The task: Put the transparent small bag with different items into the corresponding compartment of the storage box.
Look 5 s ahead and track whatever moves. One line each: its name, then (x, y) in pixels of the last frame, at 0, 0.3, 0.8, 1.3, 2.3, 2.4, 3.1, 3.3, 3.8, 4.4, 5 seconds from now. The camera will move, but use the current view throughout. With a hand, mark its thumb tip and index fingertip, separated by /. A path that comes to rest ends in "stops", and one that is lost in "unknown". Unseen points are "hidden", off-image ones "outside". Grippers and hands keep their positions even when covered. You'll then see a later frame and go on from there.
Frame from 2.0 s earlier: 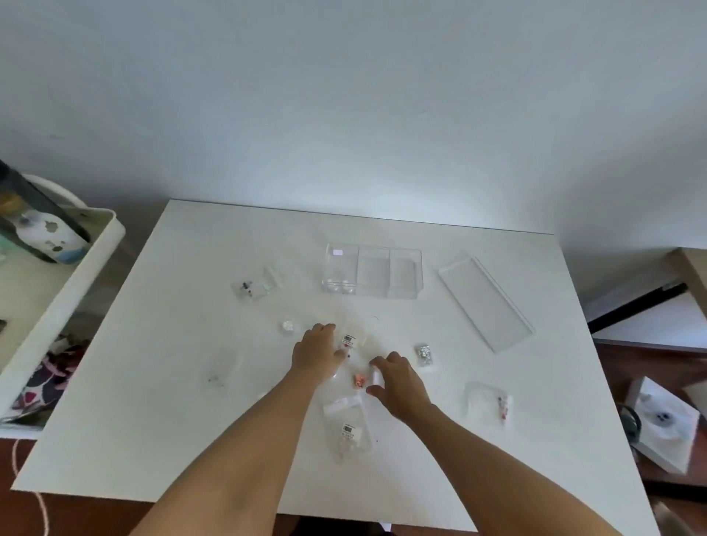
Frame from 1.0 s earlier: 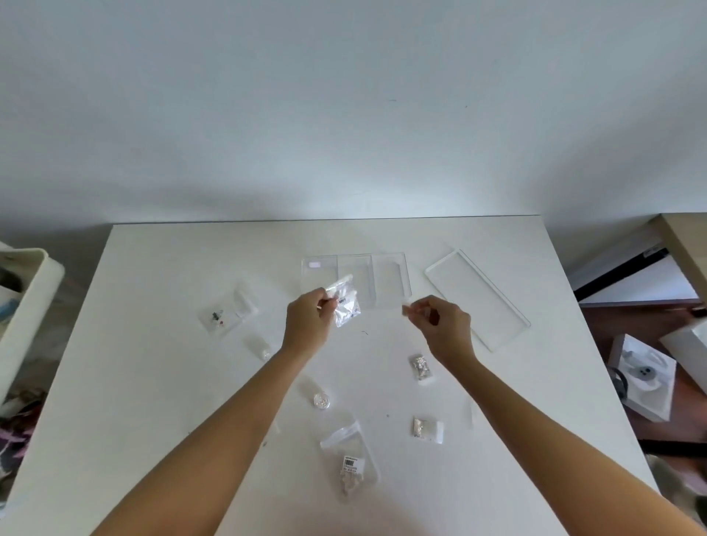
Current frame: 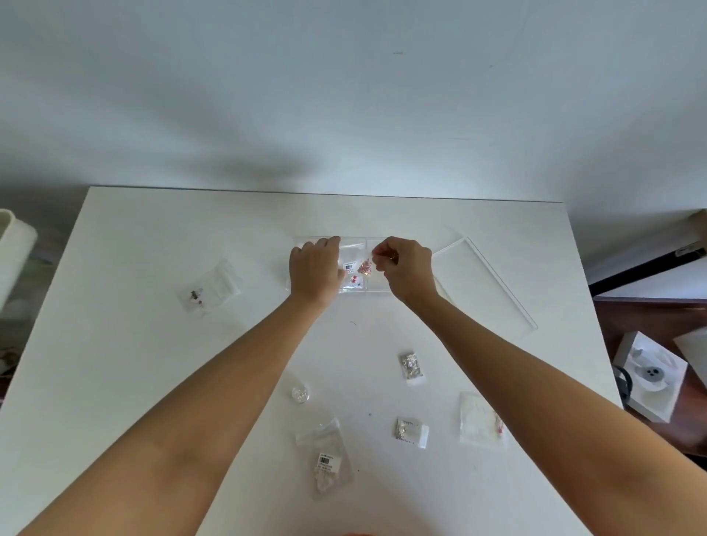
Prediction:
small bag of orange beads: (366, 266) (352, 271) (354, 284) stops
small round clear case of white beads: hidden hidden (250, 342) (248, 340) (306, 264) (307, 267) stops
small round clear case of white beads: (299, 393) (299, 393) (299, 393) (299, 393) (344, 330) (349, 321) (336, 262) (318, 256) (314, 270) (319, 273) (319, 273)
left hand: (340, 267)/(333, 247) (302, 266)/(301, 248) (254, 358)/(247, 329) (254, 353)/(247, 338) (301, 259)/(308, 256) (298, 263)/(304, 261) (293, 260)/(297, 232) (296, 291)/(290, 233) (297, 291)/(293, 236) (296, 290)/(285, 236) (244, 436)/(240, 391)
right hand: (384, 262)/(376, 262) (367, 263)/(359, 266) (364, 272)/(360, 266) (315, 356)/(312, 347) (345, 333)/(347, 326) (348, 325)/(351, 319) (334, 264)/(338, 259) (317, 256)/(316, 248) (327, 258)/(318, 256) (328, 256)/(318, 245) (407, 383)/(408, 345)

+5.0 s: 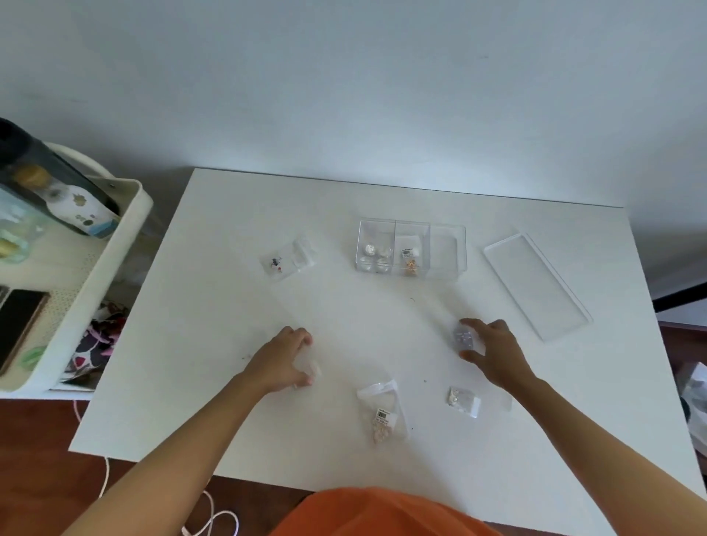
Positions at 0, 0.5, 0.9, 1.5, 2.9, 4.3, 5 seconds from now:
small bag of pinkish metallic charms: (306, 372) (312, 367) (366, 281) (410, 254) hidden hidden hidden
small bag of silver beads: (465, 339) (465, 342) (468, 324) (491, 324) (412, 249) (408, 258) (408, 258)
clear bag with a few tiny pieces: (256, 347) (256, 347) hidden hidden (260, 340) (383, 253) (447, 251)
small bag of pale gold pieces: (463, 401) (463, 401) (463, 401) (463, 401) (463, 401) (463, 401) (470, 388)
left hand: (313, 383)/(310, 346) (306, 372)/(309, 365) (356, 280)/(366, 283) (403, 251)/(406, 246) (266, 360)/(251, 319) (382, 255)/(383, 234) (451, 252)/(437, 238)
right hand: (461, 356)/(463, 324) (470, 351)/(459, 343) (474, 322)/(474, 323) (491, 320)/(495, 323) (419, 246)/(419, 247) (459, 410)/(462, 373) (470, 385)/(473, 385)

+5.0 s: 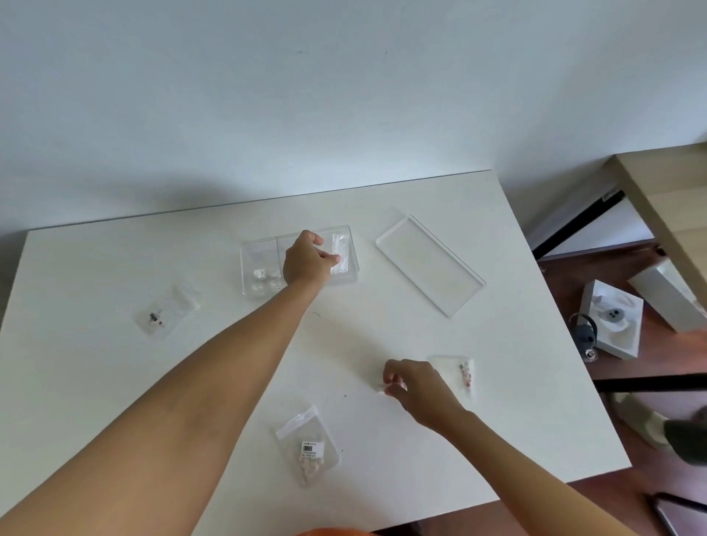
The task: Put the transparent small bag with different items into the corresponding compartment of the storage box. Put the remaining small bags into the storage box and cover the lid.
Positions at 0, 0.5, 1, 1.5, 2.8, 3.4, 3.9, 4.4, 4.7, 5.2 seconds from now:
small bag of pale gold pieces: (388, 388) (379, 348) (319, 264) (299, 270) (301, 268) (301, 268) hidden hidden hidden hidden
clear zip bag of dark beads: (167, 311) (167, 311) (167, 311) (167, 311) (176, 311) (185, 286) (263, 250) (283, 257) (283, 260) (322, 247)
barcode-labelled zip bag of pale beads: (307, 446) (307, 446) (307, 446) (307, 446) (307, 445) (307, 367) (343, 245) (334, 256) (336, 260) hidden
left hand: (338, 256)/(321, 244) (322, 261)/(293, 235) (280, 287)/(248, 240) (280, 287)/(249, 240) (169, 328)/(161, 315) (156, 290)/(171, 285) (258, 273)/(251, 262) (276, 278)/(269, 270) (277, 279)/(270, 271) (310, 258)/(305, 252)
right hand: (387, 385)/(389, 385) (384, 348)/(378, 343) (329, 261)/(322, 263) (309, 259)/(302, 255) (303, 443)/(293, 404) (330, 344)/(328, 348) (372, 235)/(358, 228) (348, 237)/(337, 235) (345, 243)/(338, 238) (344, 219)/(343, 215)

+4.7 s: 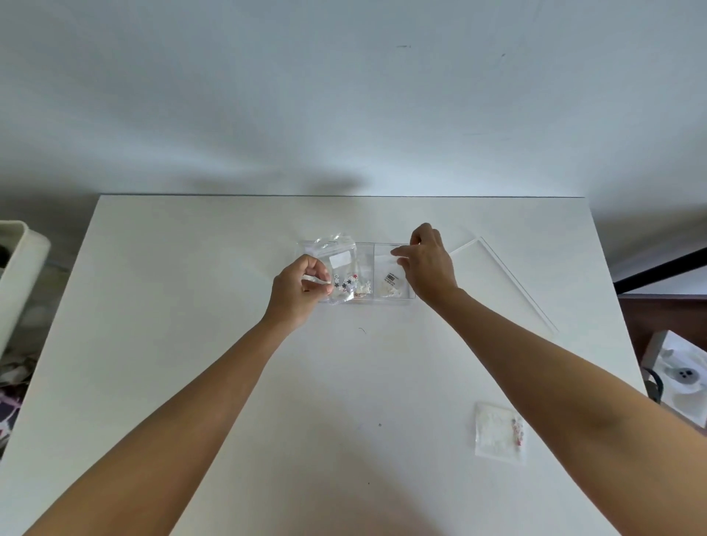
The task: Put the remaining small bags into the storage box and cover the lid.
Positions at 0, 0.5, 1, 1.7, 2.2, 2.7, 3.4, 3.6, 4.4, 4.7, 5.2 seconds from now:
clear zip bag of dark beads: (338, 269) (381, 262) (394, 271) (392, 275) (404, 261) (391, 277) stops
clear square bag of red and pink beads: (500, 432) (500, 432) (500, 432) (500, 432) (500, 432) (506, 432) (476, 375) (434, 310) (392, 266) stops
left hand: (329, 289)/(323, 280) (367, 273)/(364, 266) (381, 277)/(384, 238) (377, 268)/(386, 253) (401, 284)/(414, 263) (485, 433)/(493, 391) (455, 376)/(454, 367) (382, 308)/(375, 292) (348, 287)/(307, 245) (349, 287)/(306, 245) (397, 262)/(378, 221)
right hand: (405, 259)/(398, 252) (412, 237)/(410, 231) (414, 265)/(415, 253) (415, 259)/(414, 244) (491, 326)/(485, 320) (513, 457)/(526, 410) (487, 366)/(492, 372) (448, 300)/(450, 306) (390, 260)/(388, 255) (392, 265)/(388, 250) (468, 291)/(470, 276)

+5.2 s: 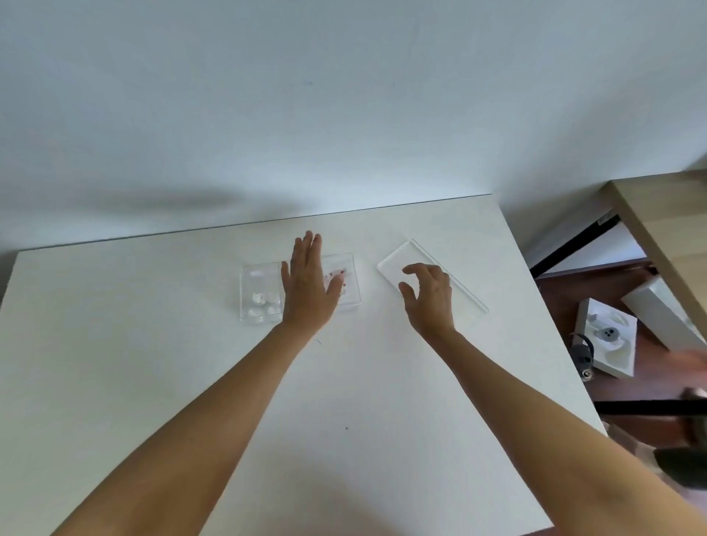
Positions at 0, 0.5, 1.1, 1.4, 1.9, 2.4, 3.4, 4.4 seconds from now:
clear rectangular storage box lid: (432, 285) (432, 285) (434, 269) (380, 239) (301, 272) (299, 284) stops
left hand: (338, 271)/(314, 237) (393, 279)/(382, 250) (370, 262)/(379, 232) (313, 229)/(312, 217) (234, 263)/(239, 280) (233, 277)/(238, 295) (228, 286)/(225, 295) (293, 382)/(269, 356)
right hand: (406, 287)/(405, 274) (459, 333)/(476, 316) (460, 327)/(488, 292) (442, 263)/(442, 251) (353, 262)/(361, 271) (358, 271)/(360, 289) (359, 266)/(363, 273) (336, 378)/(354, 342)

